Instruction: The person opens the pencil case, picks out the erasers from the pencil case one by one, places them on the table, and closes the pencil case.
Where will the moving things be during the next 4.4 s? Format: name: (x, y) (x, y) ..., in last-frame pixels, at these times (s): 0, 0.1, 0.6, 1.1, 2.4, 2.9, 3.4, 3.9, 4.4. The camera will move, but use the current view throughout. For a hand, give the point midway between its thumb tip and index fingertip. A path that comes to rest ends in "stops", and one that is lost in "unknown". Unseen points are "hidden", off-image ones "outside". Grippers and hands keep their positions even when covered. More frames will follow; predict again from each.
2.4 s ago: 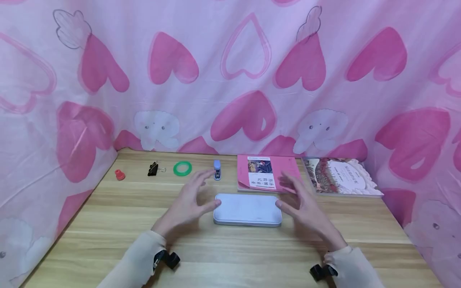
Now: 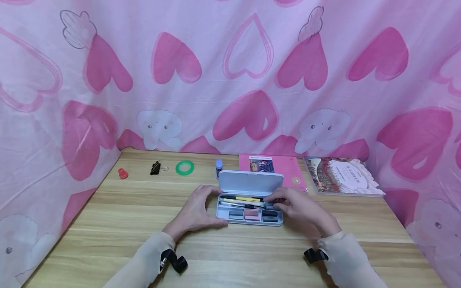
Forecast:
blue-gray eraser: hidden hidden (269, 206) (295, 195) hidden (322, 205) stops
gray eraser: hidden hidden hidden (271, 203) (271, 203) (271, 203) (315, 203) (328, 214) (326, 220)
right hand: (271, 206) (271, 206) (272, 208) (294, 199) (286, 197) (272, 207) (316, 205) (330, 218) (326, 225)

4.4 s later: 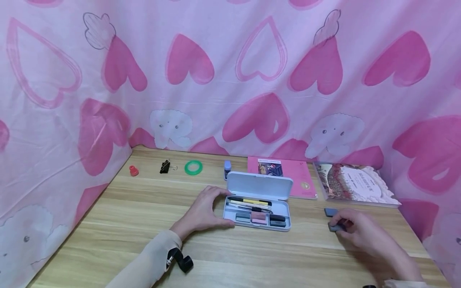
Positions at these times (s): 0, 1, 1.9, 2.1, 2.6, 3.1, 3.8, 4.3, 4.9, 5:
black eraser: (277, 218) (277, 218) (277, 217) (276, 217) (276, 217) (281, 215) (312, 202) (304, 209) hidden hidden
right hand: (336, 232) (325, 212) (274, 219) (273, 220) (272, 219) (278, 220) (308, 206) (303, 212) (283, 219) (280, 222)

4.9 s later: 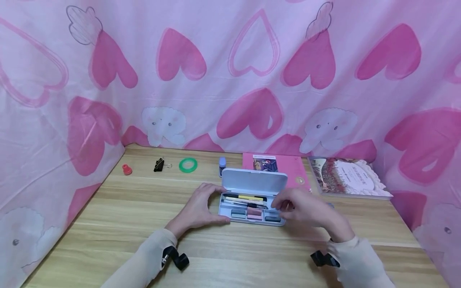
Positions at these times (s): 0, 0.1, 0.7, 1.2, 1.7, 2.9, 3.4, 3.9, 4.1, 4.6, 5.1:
teal-gray eraser: (272, 218) (272, 218) (273, 219) (275, 218) (301, 208) (304, 222) stops
dusty pink eraser: (254, 212) (254, 212) (254, 212) (254, 212) (254, 212) (254, 212) (253, 211) (257, 209) (264, 206) (309, 209) (342, 239)
right hand: (278, 214) (274, 218) (273, 224) (274, 223) (298, 211) (271, 202) (252, 214) (257, 211) (265, 209) (313, 218) (337, 240)

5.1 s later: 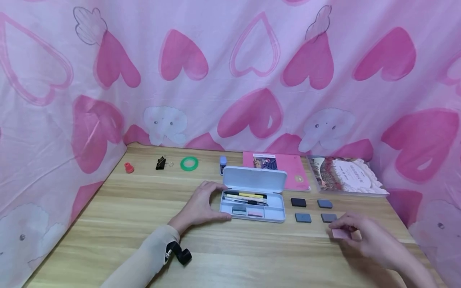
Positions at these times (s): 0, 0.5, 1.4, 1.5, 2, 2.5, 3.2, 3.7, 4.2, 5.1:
light pink eraser: (255, 213) (255, 213) (255, 213) (255, 213) (254, 213) (256, 214) (329, 218) (346, 248) (345, 258) hidden
right hand: (336, 235) (331, 239) (260, 206) (254, 210) (250, 217) (252, 217) (324, 223) (339, 252) (342, 263) (290, 194)

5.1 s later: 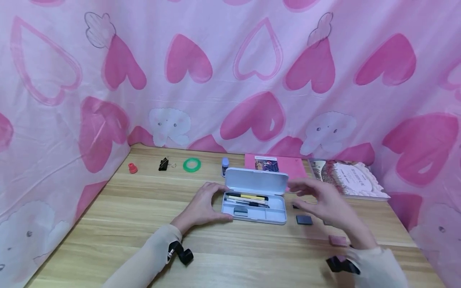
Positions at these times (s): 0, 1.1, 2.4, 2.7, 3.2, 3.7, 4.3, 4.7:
slate blue eraser: (241, 210) (241, 210) (271, 197) (297, 205) (312, 234) (310, 239) stops
right hand: (291, 196) (242, 209) (273, 204) (293, 211) (309, 240) (307, 244) (287, 208) (253, 202)

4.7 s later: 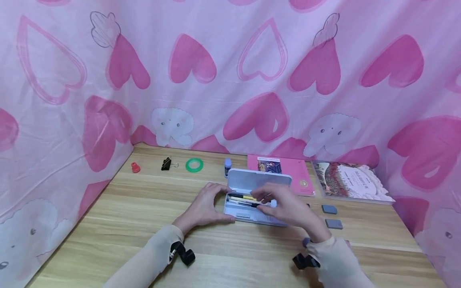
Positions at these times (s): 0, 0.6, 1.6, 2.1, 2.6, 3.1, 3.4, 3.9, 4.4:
gray-green eraser: (243, 216) (242, 214) (272, 205) (313, 230) (316, 262) stops
right hand: (255, 204) (238, 217) (269, 210) (310, 235) (313, 266) (309, 261) (303, 206) (283, 179) (274, 205)

